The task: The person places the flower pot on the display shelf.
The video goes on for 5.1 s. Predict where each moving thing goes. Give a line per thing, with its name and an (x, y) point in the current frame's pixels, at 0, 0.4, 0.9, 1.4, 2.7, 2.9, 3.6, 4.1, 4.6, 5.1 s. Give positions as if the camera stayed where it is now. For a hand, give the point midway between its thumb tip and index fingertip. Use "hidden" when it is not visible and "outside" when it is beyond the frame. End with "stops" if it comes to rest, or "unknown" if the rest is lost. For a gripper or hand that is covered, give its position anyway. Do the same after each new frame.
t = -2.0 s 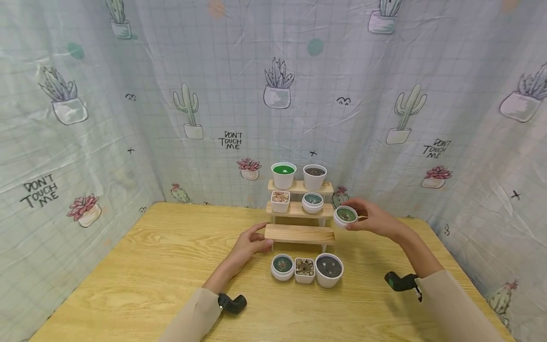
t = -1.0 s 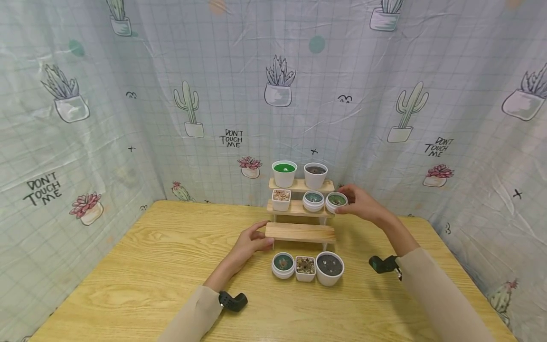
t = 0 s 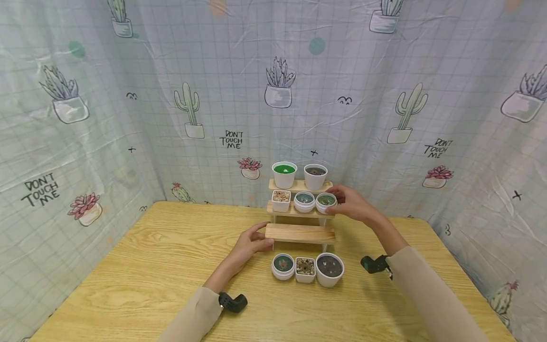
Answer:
right hand: (324, 202) (325, 202) (324, 202) (325, 202) (340, 226) (339, 236) (331, 257) (326, 264) (326, 268) (326, 269)

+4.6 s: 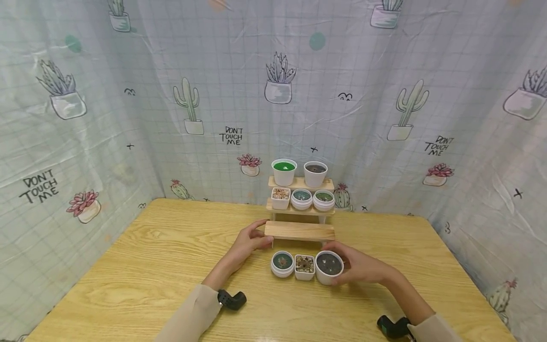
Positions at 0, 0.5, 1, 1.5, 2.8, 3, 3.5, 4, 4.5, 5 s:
large tapered white pot with dark filling: (329, 267) (330, 266) (329, 264) (328, 260) (330, 251) (328, 246) (321, 238) (313, 233) (305, 228) (295, 226)
right hand: (325, 266) (326, 266) (325, 262) (324, 259) (325, 249) (324, 245) (316, 237) (309, 231) (300, 228) (291, 224)

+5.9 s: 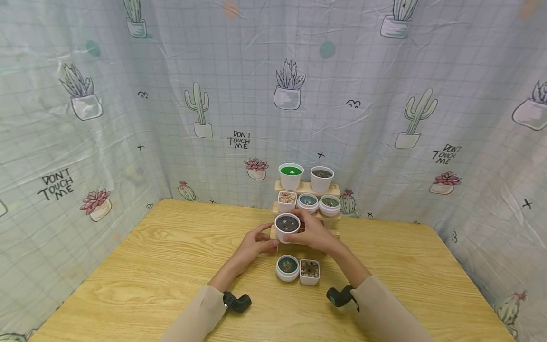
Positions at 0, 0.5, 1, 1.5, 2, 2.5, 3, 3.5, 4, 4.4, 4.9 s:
right hand: (284, 226) (285, 228) (285, 228) (287, 230) (301, 236) (312, 246) (313, 255) (312, 262) (310, 268) (308, 272) (308, 272)

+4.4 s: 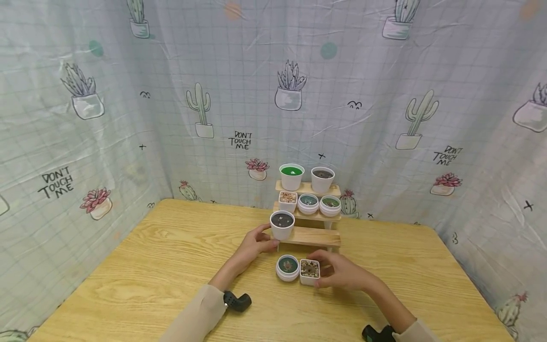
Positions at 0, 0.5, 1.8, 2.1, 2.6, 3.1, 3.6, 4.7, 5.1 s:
square white pot with brown pebbles: (309, 271) (310, 271) (312, 268) (311, 266) (311, 265) (312, 263) (315, 253) (306, 229) (306, 228)
right hand: (309, 272) (308, 273) (310, 267) (309, 266) (309, 265) (309, 262) (312, 253) (305, 229) (305, 229)

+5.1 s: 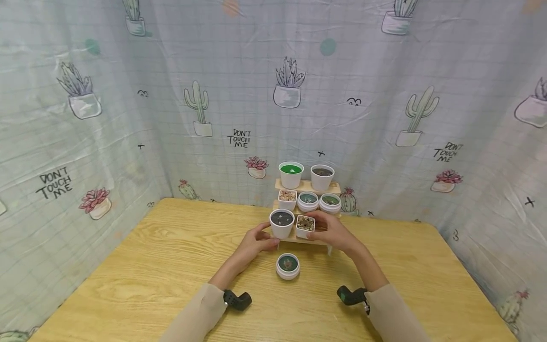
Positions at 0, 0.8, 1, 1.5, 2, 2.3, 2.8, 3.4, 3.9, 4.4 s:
right hand: (304, 226) (306, 227) (305, 226) (305, 225) (305, 225) (305, 226) (305, 225) (308, 226) (309, 238) (301, 258)

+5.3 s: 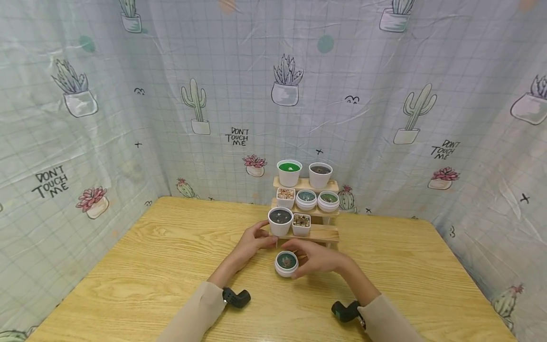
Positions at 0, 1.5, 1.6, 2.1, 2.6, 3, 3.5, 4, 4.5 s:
small round white pot with dark teal filling: (286, 264) (287, 264) (288, 264) (289, 263) (295, 263) (300, 260) (309, 254) (316, 250) (321, 246)
right hand: (284, 263) (283, 266) (283, 266) (285, 266) (291, 265) (296, 261) (304, 256) (311, 252) (315, 247)

